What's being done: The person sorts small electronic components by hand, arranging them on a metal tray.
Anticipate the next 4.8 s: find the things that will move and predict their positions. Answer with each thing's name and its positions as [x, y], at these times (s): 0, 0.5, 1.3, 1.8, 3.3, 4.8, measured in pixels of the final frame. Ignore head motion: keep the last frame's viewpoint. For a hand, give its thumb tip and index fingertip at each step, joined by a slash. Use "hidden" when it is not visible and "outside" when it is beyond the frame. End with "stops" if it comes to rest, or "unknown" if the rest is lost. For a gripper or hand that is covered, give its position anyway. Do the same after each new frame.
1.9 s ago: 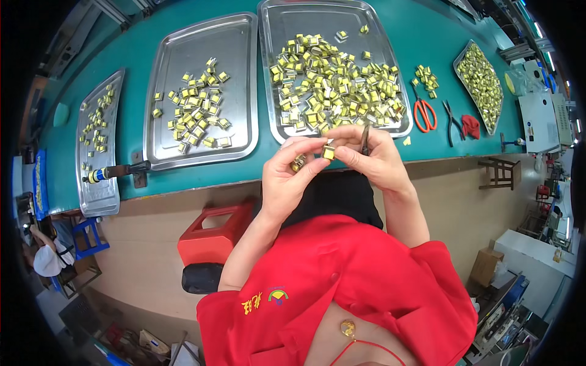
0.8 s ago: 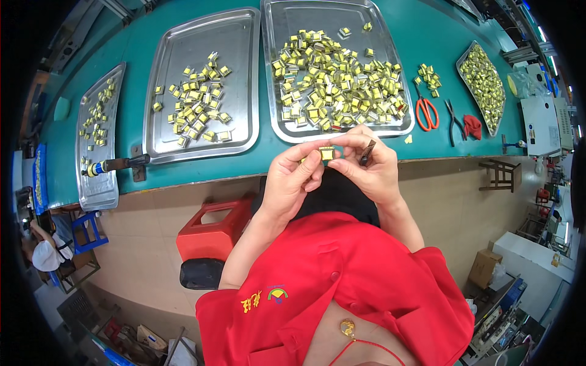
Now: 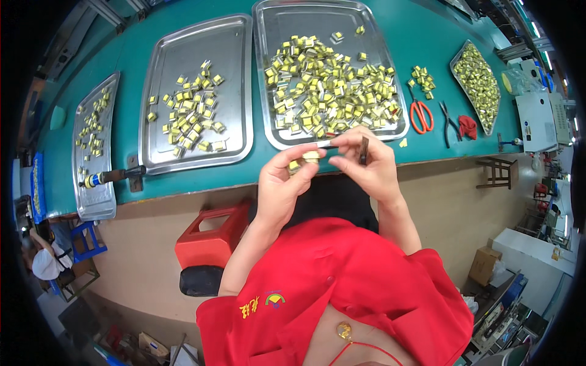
dark metal tweezers: [363, 151] [354, 124] [375, 159] [367, 170] [360, 154] [346, 172]
bunch of small yellow transformers: [295, 166] [298, 168] [302, 172] [305, 171] [295, 171] [293, 180]
small yellow transformer: [311, 156] [298, 162] hidden hidden hidden hidden
small yellow transformer: hidden hidden [332, 163] [325, 162] [315, 164] [318, 168]
left hand: [317, 169]/[318, 149] [307, 157]/[314, 151] [324, 172]/[323, 153] [321, 171]/[323, 149] [316, 173]/[316, 151] [317, 177]/[319, 157]
right hand: [333, 160]/[336, 143] [342, 129]/[349, 114] [341, 170]/[339, 145] [332, 175]/[331, 150] [358, 156]/[351, 152] [330, 173]/[348, 172]

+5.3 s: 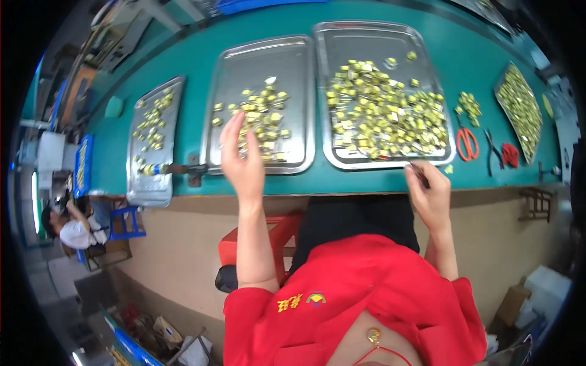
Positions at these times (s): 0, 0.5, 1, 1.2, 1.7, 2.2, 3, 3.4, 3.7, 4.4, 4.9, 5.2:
dark metal tweezers: [419, 174] [388, 141] [411, 177] [410, 182] [410, 183] [408, 182] [405, 183] [408, 178] [411, 166] [385, 154] [415, 181] [411, 184]
small yellow transformer: hidden hidden [377, 178] [379, 183] [380, 187] [379, 184] [374, 180] [369, 180] [365, 177] [357, 186] [351, 192] [349, 195]
left hand: [250, 132]/[245, 114] [354, 189]/[359, 174] [372, 188]/[374, 166] [373, 193]/[374, 169] [371, 194]/[375, 178] [371, 192]/[373, 173] [363, 177]/[375, 169] [370, 189]/[371, 170] [367, 185]/[368, 167] [363, 182]/[368, 171] [377, 188]/[376, 171] [376, 190]/[375, 171]
right hand: [410, 170]/[413, 168] [382, 146]/[387, 133] [386, 187]/[387, 168] [386, 191]/[387, 175] [385, 194]/[389, 182] [383, 194]/[386, 175] [379, 189]/[384, 171] [384, 186]/[387, 169] [394, 165]/[397, 151] [382, 154]/[387, 150] [395, 180]/[391, 166] [389, 192]/[388, 170]

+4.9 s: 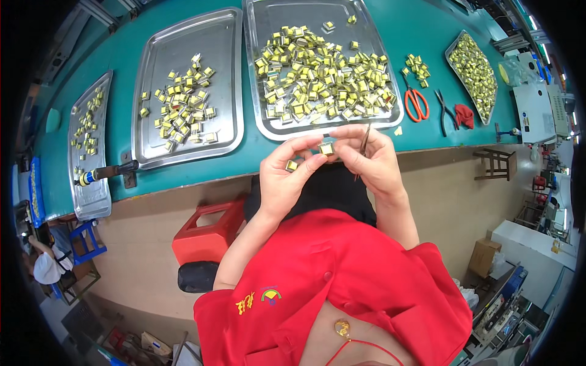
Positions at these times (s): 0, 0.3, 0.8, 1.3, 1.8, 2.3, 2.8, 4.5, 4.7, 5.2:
dark metal tweezers: [363, 146] [359, 150] [356, 151] [361, 139] [328, 119] [345, 142] [344, 156] [329, 166] stops
small yellow transformer: [292, 166] [291, 169] [290, 168] [290, 167] [290, 166] [290, 164] hidden [285, 178] stops
small yellow transformer: [326, 148] [325, 152] [316, 151] [312, 150] [285, 159] hidden hidden [290, 174] stops
small yellow transformer: hidden hidden hidden hidden hidden [316, 153] [301, 152] [312, 165] stops
left hand: [321, 158]/[318, 140] [320, 160]/[317, 140] [306, 149]/[316, 134] [317, 159]/[315, 135] [298, 155]/[304, 141] [308, 162]/[309, 139] [293, 161]/[301, 141] [313, 178]/[314, 154] stops
right hand: [341, 148]/[334, 132] [335, 161]/[332, 137] [328, 162]/[327, 139] [333, 148]/[333, 131] [324, 122]/[320, 108] [325, 156]/[321, 142] [333, 161]/[332, 146] [333, 169]/[337, 160] [333, 171]/[336, 163] [328, 170]/[335, 162]

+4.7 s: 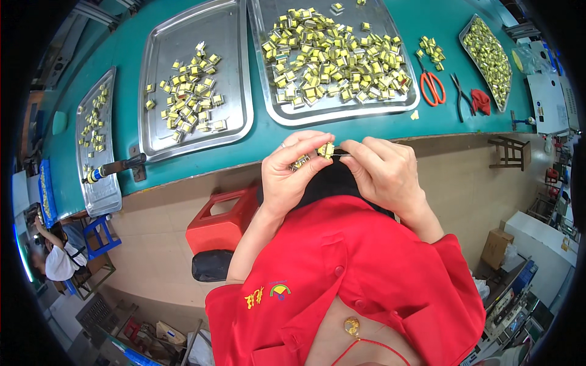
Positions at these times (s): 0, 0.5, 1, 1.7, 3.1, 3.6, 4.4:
dark metal tweezers: [343, 153] [345, 150] [345, 148] [368, 138] [337, 73] [379, 135] [355, 147]
left hand: [327, 162]/[328, 139] [326, 162]/[327, 138] [326, 158]/[329, 137] [110, 113]/[115, 99] [300, 95]/[300, 77] [332, 145]/[330, 123] [329, 153]/[325, 127]
right hand: [348, 156]/[351, 147] [342, 155]/[350, 146] [340, 158]/[353, 149] [355, 131]/[357, 129] [333, 79]/[336, 70] [347, 149]/[344, 123] [345, 154]/[359, 138]

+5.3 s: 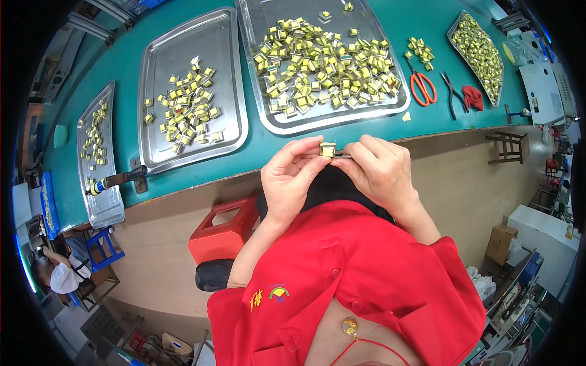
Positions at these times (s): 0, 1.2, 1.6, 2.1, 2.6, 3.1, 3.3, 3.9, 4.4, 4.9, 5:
dark metal tweezers: [342, 155] [364, 151] [365, 145] [366, 141] [354, 137] [363, 138] [370, 136] [366, 147] [365, 151] [365, 156] [366, 157]
small yellow transformer: hidden hidden hidden hidden hidden hidden [295, 68] [334, 152] [331, 154] stops
left hand: [323, 160]/[319, 138] [320, 161]/[320, 141] [324, 158]/[323, 137] [140, 115]/[147, 102] [199, 89]/[208, 88] [298, 67]/[296, 56] [295, 77]/[294, 68] [321, 156]/[330, 143] [325, 164]/[326, 142] stops
right hand: [338, 161]/[353, 154] [337, 160]/[340, 147] [338, 153]/[341, 142] [344, 149]/[344, 140] [333, 141]/[343, 144] [348, 133]/[348, 136] [352, 135]/[351, 129] [338, 160]/[337, 140] [337, 164]/[336, 144] stops

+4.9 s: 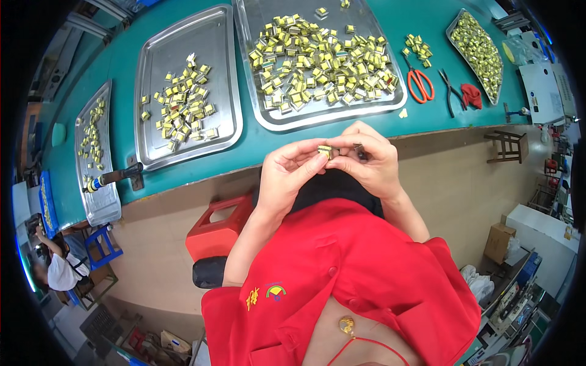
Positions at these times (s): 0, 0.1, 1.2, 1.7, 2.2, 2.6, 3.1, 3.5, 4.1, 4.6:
dark metal tweezers: [361, 152] [361, 153] [358, 144] [357, 151] [358, 144] [371, 133] [365, 128] [353, 140] [367, 140] [365, 149]
small yellow transformer: [324, 152] [324, 153] [325, 151] [322, 152] [322, 146] [229, 98] hidden hidden hidden hidden
small yellow transformer: hidden hidden hidden hidden hidden hidden hidden hidden [318, 130] [328, 154]
left hand: [320, 158]/[323, 140] [320, 159]/[324, 141] [315, 161]/[319, 140] [314, 158]/[320, 141] [317, 157]/[318, 134] [220, 110]/[219, 101] [136, 93]/[139, 88] [266, 75]/[265, 61] [308, 125]/[317, 118] [320, 159]/[325, 144]
right hand: [331, 163]/[331, 141] [330, 164]/[330, 142] [331, 160]/[329, 140] [328, 160]/[327, 141] [329, 155]/[328, 137] [347, 141]/[347, 131] [344, 137]/[345, 131] [330, 146]/[335, 147] [338, 150]/[339, 126] [337, 162]/[337, 144]

